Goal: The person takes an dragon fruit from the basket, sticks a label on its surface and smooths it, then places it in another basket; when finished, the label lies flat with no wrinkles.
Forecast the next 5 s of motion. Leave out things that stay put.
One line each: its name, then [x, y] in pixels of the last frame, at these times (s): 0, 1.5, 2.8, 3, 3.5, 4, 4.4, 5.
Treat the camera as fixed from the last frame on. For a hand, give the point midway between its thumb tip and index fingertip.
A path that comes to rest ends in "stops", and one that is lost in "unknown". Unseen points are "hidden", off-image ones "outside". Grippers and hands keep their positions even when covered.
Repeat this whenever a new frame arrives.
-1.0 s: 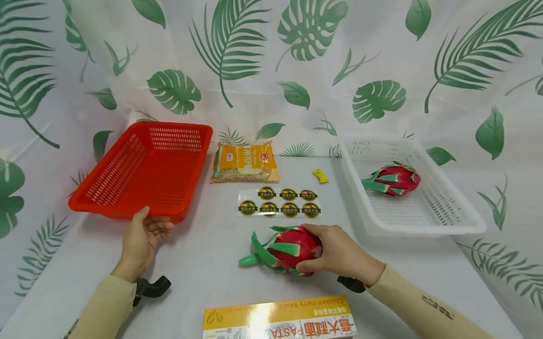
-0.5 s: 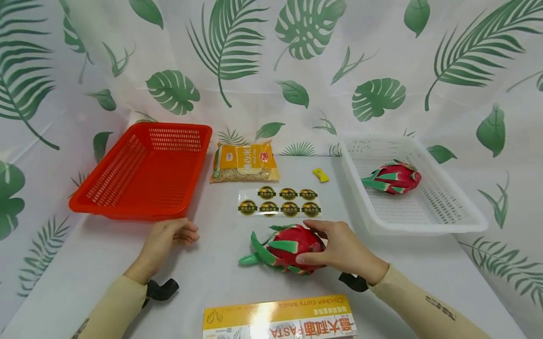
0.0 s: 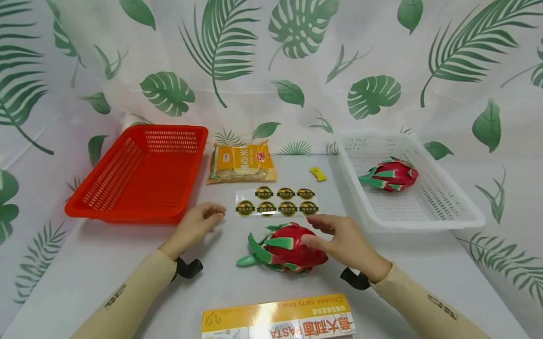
round black and gold label: [264, 193] [264, 193] [266, 194] [267, 194] [273, 194] [284, 193] [289, 200] [299, 205]
left hand: [234, 212] [266, 193] [265, 196] [265, 195] [265, 193] [274, 191] [294, 197] [302, 208]
right hand: [312, 228] [295, 186] [277, 188] [277, 188] [284, 189] [295, 188] [301, 193] [311, 201]

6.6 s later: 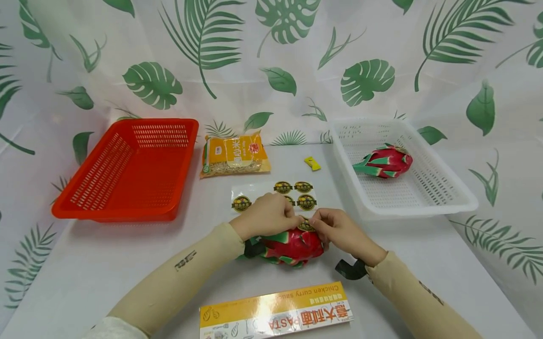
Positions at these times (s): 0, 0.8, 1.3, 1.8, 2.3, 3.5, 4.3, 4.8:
left hand: [300, 223] [306, 226] [303, 220] [302, 226] [303, 228] [299, 228] [298, 223] [298, 235]
right hand: [320, 226] [319, 227] [314, 223] [316, 221] [320, 230] [322, 230] [343, 232] [408, 217]

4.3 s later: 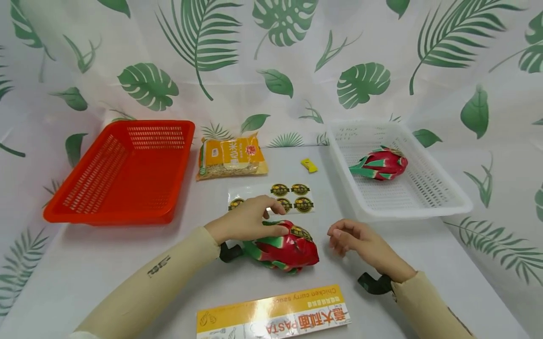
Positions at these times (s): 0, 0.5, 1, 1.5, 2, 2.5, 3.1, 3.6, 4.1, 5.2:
red dragon fruit with green tips: [282, 246] [282, 246] [284, 248] [289, 248] [297, 239] [313, 210] [359, 181] [392, 174] [409, 183] [410, 194]
round black and gold label: [300, 233] [300, 233] [304, 238] [305, 237] [312, 229] [325, 196] [371, 164] [407, 159] hidden hidden
left hand: [295, 225] [295, 238] [300, 246] [302, 245] [309, 239] [323, 208] [368, 176] [403, 171] [422, 185] [421, 193]
right hand: [340, 234] [404, 219] unknown

